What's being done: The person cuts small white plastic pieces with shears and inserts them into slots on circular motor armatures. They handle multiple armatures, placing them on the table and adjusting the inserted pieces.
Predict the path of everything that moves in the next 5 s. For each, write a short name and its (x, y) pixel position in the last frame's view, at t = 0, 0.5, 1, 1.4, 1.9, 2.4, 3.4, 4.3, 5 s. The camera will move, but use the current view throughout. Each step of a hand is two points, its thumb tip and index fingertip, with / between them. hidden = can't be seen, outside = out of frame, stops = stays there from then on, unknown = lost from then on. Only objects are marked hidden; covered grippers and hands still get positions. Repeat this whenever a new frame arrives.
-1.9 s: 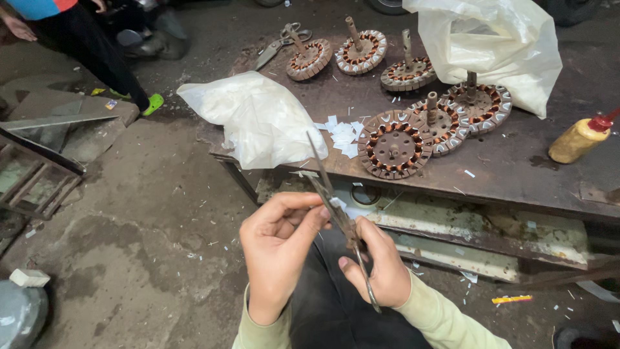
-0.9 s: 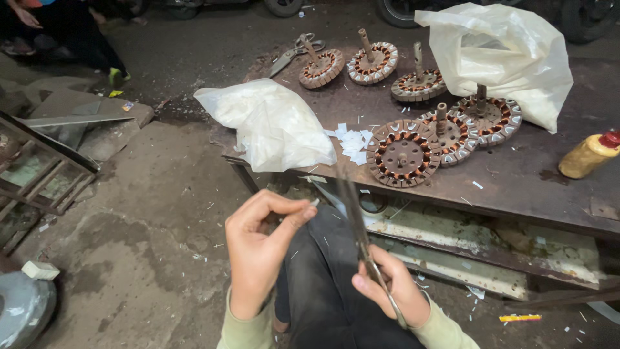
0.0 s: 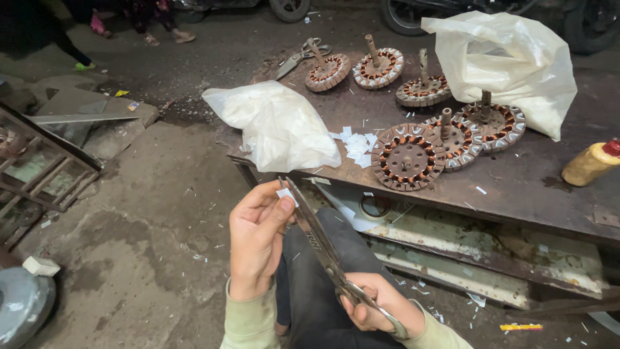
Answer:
large metal shears: (335, 271) (342, 270) (350, 274) (353, 278) (345, 278) (343, 279) (343, 270) (356, 270) (337, 276)
small white plastic piece: (287, 196) (310, 194) (327, 204) (318, 205) (266, 189) (296, 200) (308, 192) (329, 203) (251, 191)
left hand: (288, 202)/(288, 182) (313, 201)/(309, 180) (331, 210)/(326, 189) (320, 211)/(316, 191) (278, 195)/(263, 166) (300, 206)/(295, 193) (308, 199)/(299, 182) (329, 213)/(320, 193) (253, 197)/(245, 187)
right hand: (362, 315)/(354, 312) (356, 302)/(349, 303) (358, 298)/(352, 304) (350, 324)/(366, 321) (359, 330)/(345, 306) (359, 323)/(352, 317) (371, 317)/(351, 306) (368, 304)/(357, 299) (351, 311)/(375, 296)

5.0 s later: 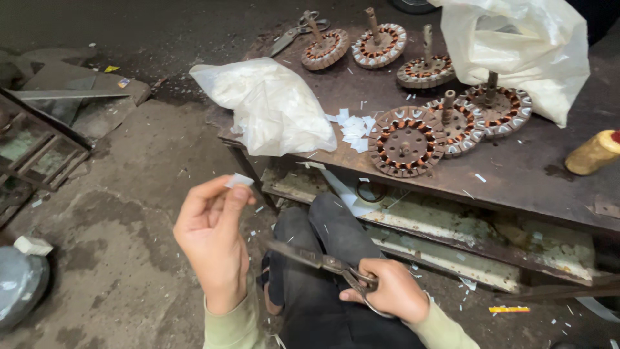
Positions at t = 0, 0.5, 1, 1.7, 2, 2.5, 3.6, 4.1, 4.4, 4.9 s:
large metal shears: (331, 265) (344, 266) stops
circular copper-wound motor armature: (406, 142) (406, 142) (406, 142) (406, 142) (406, 138) (420, 150) (420, 165) (412, 148) (411, 136) (406, 136)
small white plastic piece: (239, 181) (356, 210) (388, 221) (376, 208) (399, 129) (414, 139) (427, 155) (414, 132) hidden hidden
left hand: (241, 188)/(233, 177) (350, 215)/(352, 206) (383, 222)/(385, 221) (370, 203)/(364, 199) (392, 137)/(383, 111) (406, 153)/(405, 133) (418, 171)/(414, 153) (408, 142)/(405, 129) (361, 121)/(361, 116) (373, 123)/(376, 115)
right hand: (346, 301)/(370, 286) (368, 236)/(366, 223) (392, 219)/(389, 211) (379, 211)/(384, 199) (396, 134)/(404, 126) (415, 145)/(420, 138) (439, 164)/(441, 146) (426, 135)/(428, 122) (423, 111)/(427, 96) (382, 215)/(384, 197)

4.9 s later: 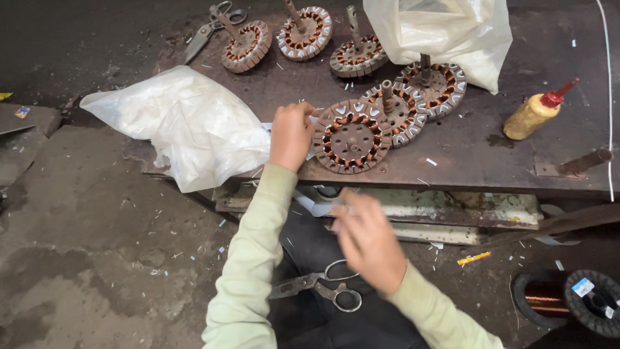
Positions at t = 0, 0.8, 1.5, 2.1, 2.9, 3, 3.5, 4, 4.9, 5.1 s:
large metal shears: (311, 281) (308, 282) (288, 270) (282, 278) (285, 283) (288, 285) (286, 317) (290, 310) (310, 315) (306, 327)
small white plastic piece: hidden (290, 165) (204, 286) (236, 281) (201, 299) (190, 298) (164, 299) (193, 277) (204, 291) (184, 291)
left hand: (312, 124)/(313, 115) (286, 164)/(284, 156) (208, 295)/(189, 280) (235, 296)/(220, 281) (207, 308)/(185, 289) (208, 303)/(187, 286) (173, 298)/(160, 289) (191, 285)/(175, 264) (203, 298)/(181, 271) (181, 299)/(165, 276)
right hand: (339, 229)/(337, 210) (351, 291)/(335, 275) (310, 342)/(300, 275) (285, 317)/(313, 294) (298, 340)/(313, 301) (300, 333)/(311, 303) outside/(312, 335) (313, 344)/(312, 326) outside/(346, 340) outside

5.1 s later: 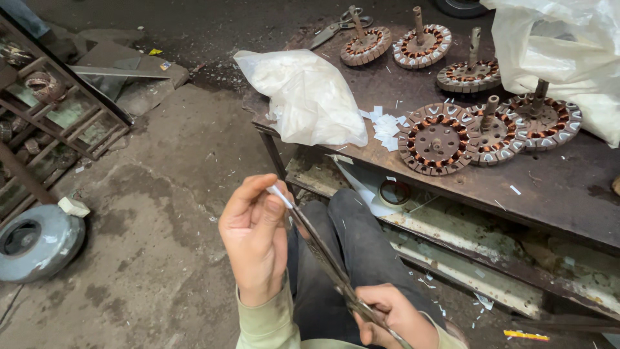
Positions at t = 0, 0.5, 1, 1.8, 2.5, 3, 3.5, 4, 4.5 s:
large metal shears: (346, 289) (351, 277) (352, 276) (352, 279) (350, 283) (344, 291) (344, 278) stops
small white plastic piece: (280, 196) (300, 196) (294, 198) (263, 204) (302, 226) (276, 206) (289, 191) (272, 190) (282, 189)
left hand: (277, 200)/(271, 179) (291, 201)/(290, 190) (282, 204)/(281, 194) (254, 198)/(258, 185) (301, 225)/(288, 207) (274, 206)/(267, 187) (288, 201)/(278, 180) (285, 192)/(275, 179) (279, 192)/(276, 176)
right hand: (350, 333)/(366, 328) (356, 311)/(358, 308) (361, 314)/(363, 306) (365, 314)/(365, 309) (357, 327)/(364, 316) (353, 334)/(352, 305) (374, 334)/(358, 315) (376, 328)/(355, 315) (375, 335)/(354, 316)

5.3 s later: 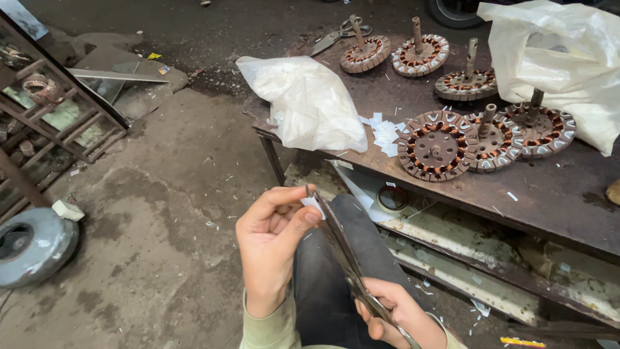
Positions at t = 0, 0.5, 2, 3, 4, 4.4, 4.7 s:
large metal shears: (355, 281) (349, 287) (340, 262) stops
circular copper-wound motor armature: (437, 146) (437, 146) (437, 146) (437, 146) (467, 157) (469, 159) (477, 162)
small white plastic piece: (313, 206) (289, 201) (379, 223) (434, 150) (473, 156) (476, 156) (484, 163)
left hand: (315, 212)/(308, 190) (291, 206)/(283, 185) (372, 224)/(374, 221) (405, 143)/(391, 115) (459, 165)/(469, 140) (463, 166)/(469, 143) (477, 174)/(472, 145)
right hand: (364, 333)/(363, 315) (363, 338)/(372, 332) (388, 219)/(382, 213) (432, 158)/(440, 147) (476, 158)/(483, 153) (476, 158)/(487, 154) (495, 168)/(517, 146)

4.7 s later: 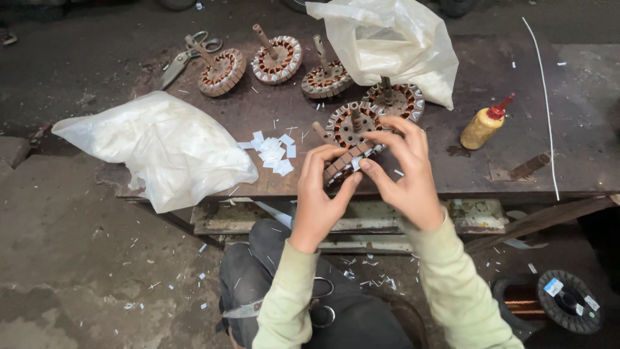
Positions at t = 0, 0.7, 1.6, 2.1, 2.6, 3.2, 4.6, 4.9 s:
circular copper-wound motor armature: (353, 162) (344, 162) (341, 160) (340, 160) (341, 162) (345, 175) (325, 144) (319, 145)
small white plastic piece: (356, 164) (345, 165) (345, 159) (343, 159) (344, 161) (343, 167) hidden hidden
left hand: (355, 175)/(340, 151) (340, 170)/(329, 152) (342, 167)/(329, 146) (341, 167)/(328, 146) (340, 167)/(329, 149) (343, 179)/(332, 164) (282, 138)/(281, 136) (277, 136)/(279, 135)
right hand: (367, 164)/(375, 140) (352, 163)/(347, 146) (351, 166)/(342, 141) (350, 164)/(342, 140) (351, 164)/(346, 146) (352, 176)/(352, 159) (311, 128)/(311, 105) (308, 141)/(312, 113)

